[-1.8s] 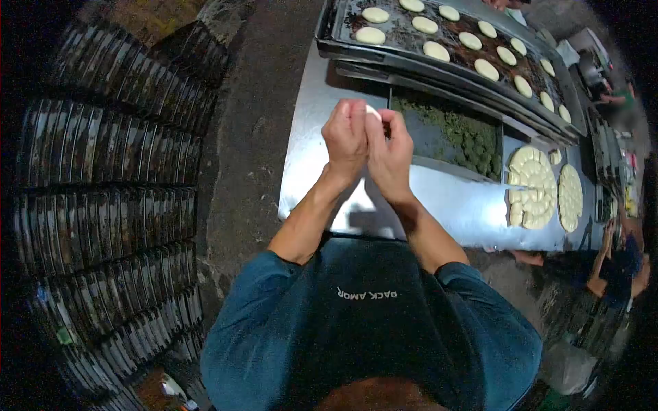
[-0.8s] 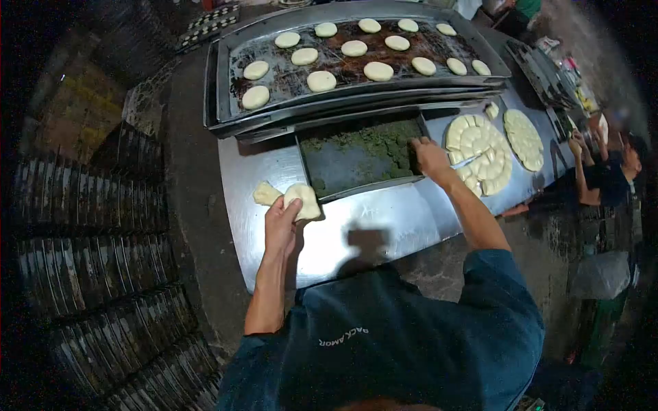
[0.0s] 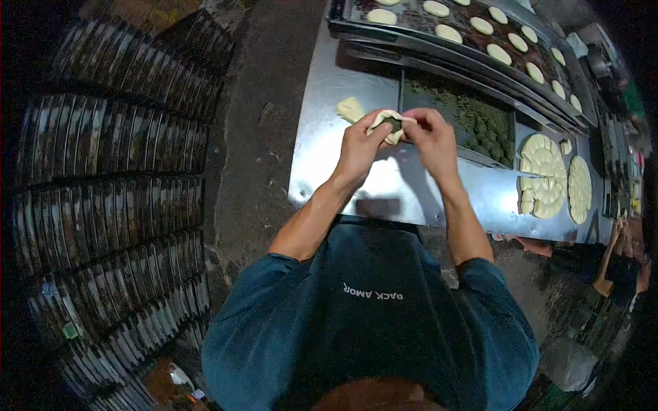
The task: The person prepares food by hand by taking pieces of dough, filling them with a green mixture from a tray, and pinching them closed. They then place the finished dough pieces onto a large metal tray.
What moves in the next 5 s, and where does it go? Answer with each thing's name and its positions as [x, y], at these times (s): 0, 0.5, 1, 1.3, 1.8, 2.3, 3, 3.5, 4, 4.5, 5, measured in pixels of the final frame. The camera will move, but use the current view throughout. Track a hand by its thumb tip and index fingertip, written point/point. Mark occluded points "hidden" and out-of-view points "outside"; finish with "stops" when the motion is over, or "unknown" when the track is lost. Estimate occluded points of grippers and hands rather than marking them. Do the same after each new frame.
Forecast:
pale dough piece: [389, 125] [373, 138] [393, 121] [371, 134] [381, 201] [390, 204] [543, 57] stops
pale dough piece: [356, 114] [356, 114] [356, 114] [356, 114] [356, 114] [356, 114] [367, 126] [424, 137] [424, 191] [335, 138] [378, 129]
pale dough piece: [347, 108] [347, 108] [347, 108] [347, 108] [347, 108] [347, 108] [352, 130] [365, 131] [370, 131] stops
left hand: [391, 127]/[392, 112] [360, 114]/[375, 122] [377, 99]/[395, 118] [364, 121]/[384, 136] [290, 180]/[295, 175] [334, 116]/[326, 100] [357, 130]/[350, 126] [355, 116]/[359, 116] [286, 140]/[274, 127] [323, 130]/[334, 120] [348, 114]/[364, 113]
right hand: [404, 127]/[402, 115] [383, 138]/[384, 118] [399, 127]/[404, 118] [381, 160]/[377, 147] [378, 185]/[379, 169] [391, 208]/[394, 196] [538, 55]/[539, 50] [426, 144]/[425, 133] [423, 193]/[427, 183] [342, 133]/[346, 119] [387, 117]/[393, 137]

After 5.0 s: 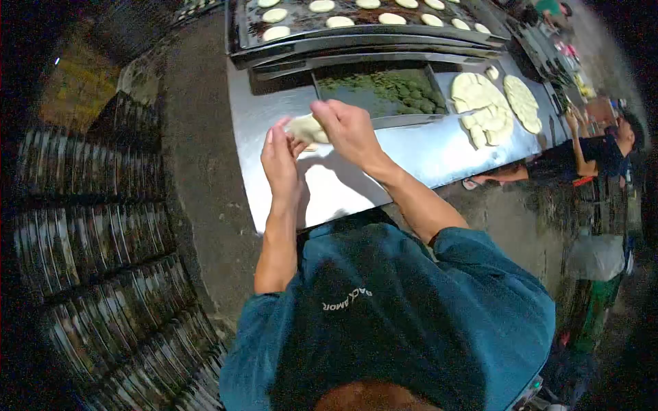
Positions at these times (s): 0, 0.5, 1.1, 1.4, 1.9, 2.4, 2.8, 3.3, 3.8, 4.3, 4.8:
pale dough piece: [307, 128] [330, 127] [323, 127] [292, 142] [287, 154] [320, 119] [325, 173] [338, 190] [353, 194] [469, 5] outside
pale dough piece: [307, 140] [307, 140] [307, 140] [307, 140] [307, 140] [307, 140] [307, 140] [307, 140] [307, 140] [317, 150] [338, 130]
green filling ball: hidden hidden [324, 125] [294, 141] hidden hidden hidden hidden hidden hidden hidden
left hand: [277, 128]/[290, 122] [323, 131]/[322, 127] [315, 126]/[320, 119] [302, 141]/[295, 126] [265, 140]/[294, 140] [299, 111]/[321, 115] [314, 165]/[339, 169] [218, 248]/[220, 240] [292, 153]/[283, 151] [320, 145]/[314, 138] [336, 118]/[333, 117]
right hand: [310, 114]/[323, 130] [414, 83]/[411, 80] [333, 117]/[330, 110] [308, 146]/[303, 135] [303, 157]/[291, 133] [327, 121]/[323, 104] [341, 185]/[328, 174] [321, 167]/[313, 146] [351, 196]/[351, 186] [475, 8]/[474, 6] [398, 28]/[391, 22]

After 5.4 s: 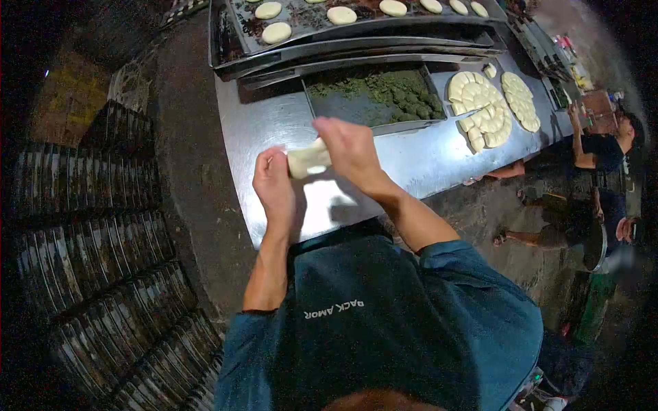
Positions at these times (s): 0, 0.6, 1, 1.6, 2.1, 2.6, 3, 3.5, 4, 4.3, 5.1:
pale dough piece: [307, 159] [287, 165] [304, 135] [289, 174] [276, 180] [293, 187] [327, 216] [373, 127] [413, 51] [459, 31] [459, 34]
left hand: [280, 148]/[288, 151] [286, 159]/[287, 155] [299, 131]/[308, 125] [280, 192]/[267, 169] [244, 159]/[278, 165] [273, 175]/[302, 178] [205, 240]/[208, 233] [235, 247]/[238, 240] [231, 232]/[233, 227] [271, 193]/[272, 188] [432, 165]/[436, 165]
right hand: [309, 139]/[321, 141] [394, 93]/[397, 80] [319, 129]/[312, 115] [299, 181]/[288, 174] [285, 192]/[278, 186] [308, 206]/[296, 194] [322, 211]/[320, 206] [305, 207]/[301, 192] [423, 53]/[422, 42] [466, 33]/[468, 32] [501, 129]/[502, 126]

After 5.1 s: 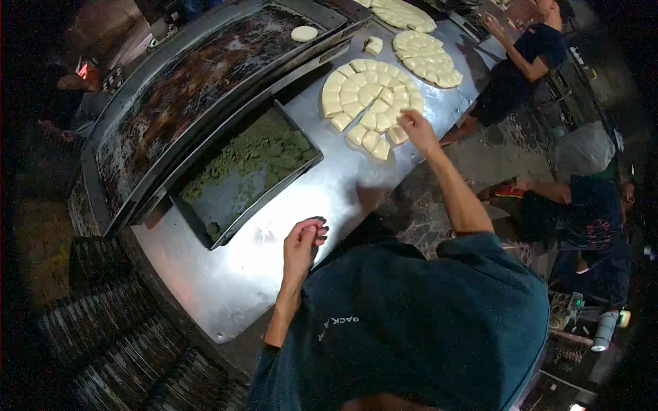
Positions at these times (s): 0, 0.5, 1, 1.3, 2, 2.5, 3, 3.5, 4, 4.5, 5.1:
half slab of scored dough: [388, 120] [394, 111] [395, 111] [401, 122] [189, 279] [180, 267] stops
pale dough piece: hidden hidden hidden hidden [202, 310] [214, 342] [155, 317] [171, 328] [196, 289] [180, 265] [179, 303]
green filling ball: hidden hidden hidden hidden hidden hidden hidden hidden hidden [217, 176] [176, 301]
left hand: [313, 226]/[319, 221] [360, 133]/[346, 135] [390, 114]/[368, 112] [380, 120]/[372, 117] [197, 311]/[192, 307] [210, 338]/[207, 338] [145, 320]/[155, 313] [148, 328]/[163, 324] [192, 289]/[196, 283] [177, 276]/[178, 269] [176, 302]/[171, 289]
right hand: [400, 118]/[403, 111] [402, 81]/[401, 86] [402, 90]/[389, 88] [411, 99]/[395, 104] [169, 264]/[166, 255] [226, 313]/[202, 309] [159, 326]/[157, 312] [134, 305]/[156, 307] [223, 239]/[225, 232] [214, 187]/[216, 176] [171, 295]/[168, 288]

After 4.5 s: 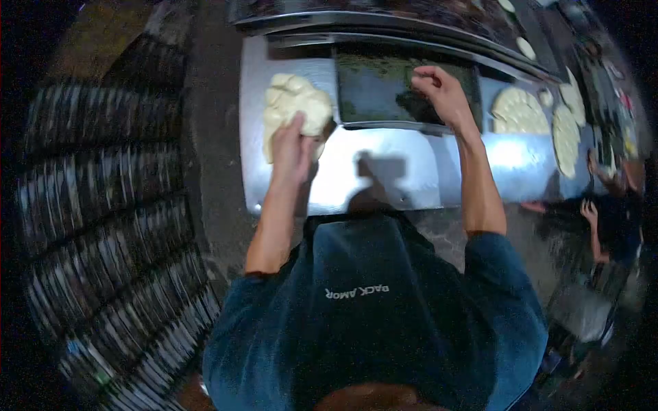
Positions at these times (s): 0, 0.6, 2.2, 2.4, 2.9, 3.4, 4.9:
pale dough piece: [311, 113] [277, 151] [322, 198] [335, 202] [345, 201] [354, 201] [494, 30]
pale dough piece: [277, 176] [277, 176] [277, 176] [276, 175] [254, 195] [248, 187] [285, 165]
green filling ball: [422, 78] [279, 143] hidden hidden hidden hidden hidden
left hand: [300, 121]/[301, 114] [281, 144]/[283, 127] [294, 184]/[294, 183] [279, 175]/[270, 171] [257, 193]/[251, 182] [251, 185]/[247, 175] [264, 145]/[274, 143]
right hand: [415, 83]/[417, 76] [287, 133]/[286, 124] [340, 204]/[330, 195] [348, 208]/[348, 205] [310, 174]/[310, 147] [352, 207]/[359, 195] [288, 159]/[296, 160]

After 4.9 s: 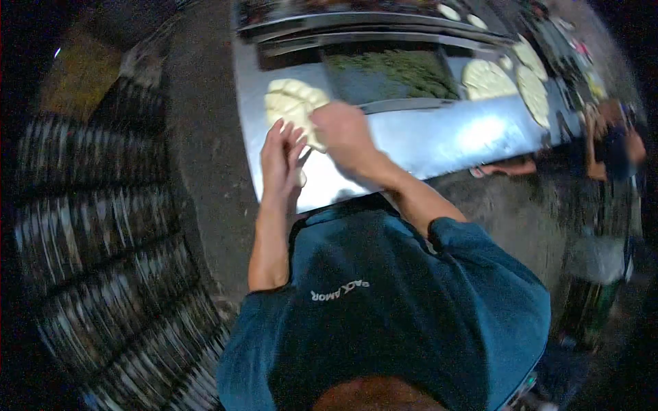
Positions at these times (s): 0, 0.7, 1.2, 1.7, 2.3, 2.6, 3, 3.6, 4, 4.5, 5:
pale dough piece: [306, 139] [346, 104] [319, 122] [286, 150] [316, 137] [314, 112] [305, 116] [343, 174] [341, 176] [341, 176] [356, 177]
pale dough piece: [300, 178] [300, 178] [300, 178] [300, 178] [300, 178] [300, 178] [300, 178] [300, 178] [310, 187] [237, 223] [279, 185]
green filling ball: hidden hidden [413, 84] [288, 139] hidden hidden hidden hidden hidden hidden hidden
left hand: [282, 126]/[290, 125] [338, 104]/[342, 104] [313, 116]/[319, 115] [274, 141]/[286, 133] [317, 149]/[301, 126] [291, 97]/[314, 96] [277, 100]/[311, 101] [302, 166]/[302, 167] [302, 188]/[301, 186] [231, 220]/[229, 217] [281, 181]/[273, 179]
right hand: [311, 128]/[316, 133] [429, 79]/[425, 75] [414, 81]/[415, 82] [295, 138]/[290, 126] [329, 144]/[319, 133] [323, 106]/[324, 88] [323, 118]/[320, 108] [359, 180]/[351, 173] [335, 160]/[329, 145] [323, 112]/[319, 92] [356, 177]/[356, 165]

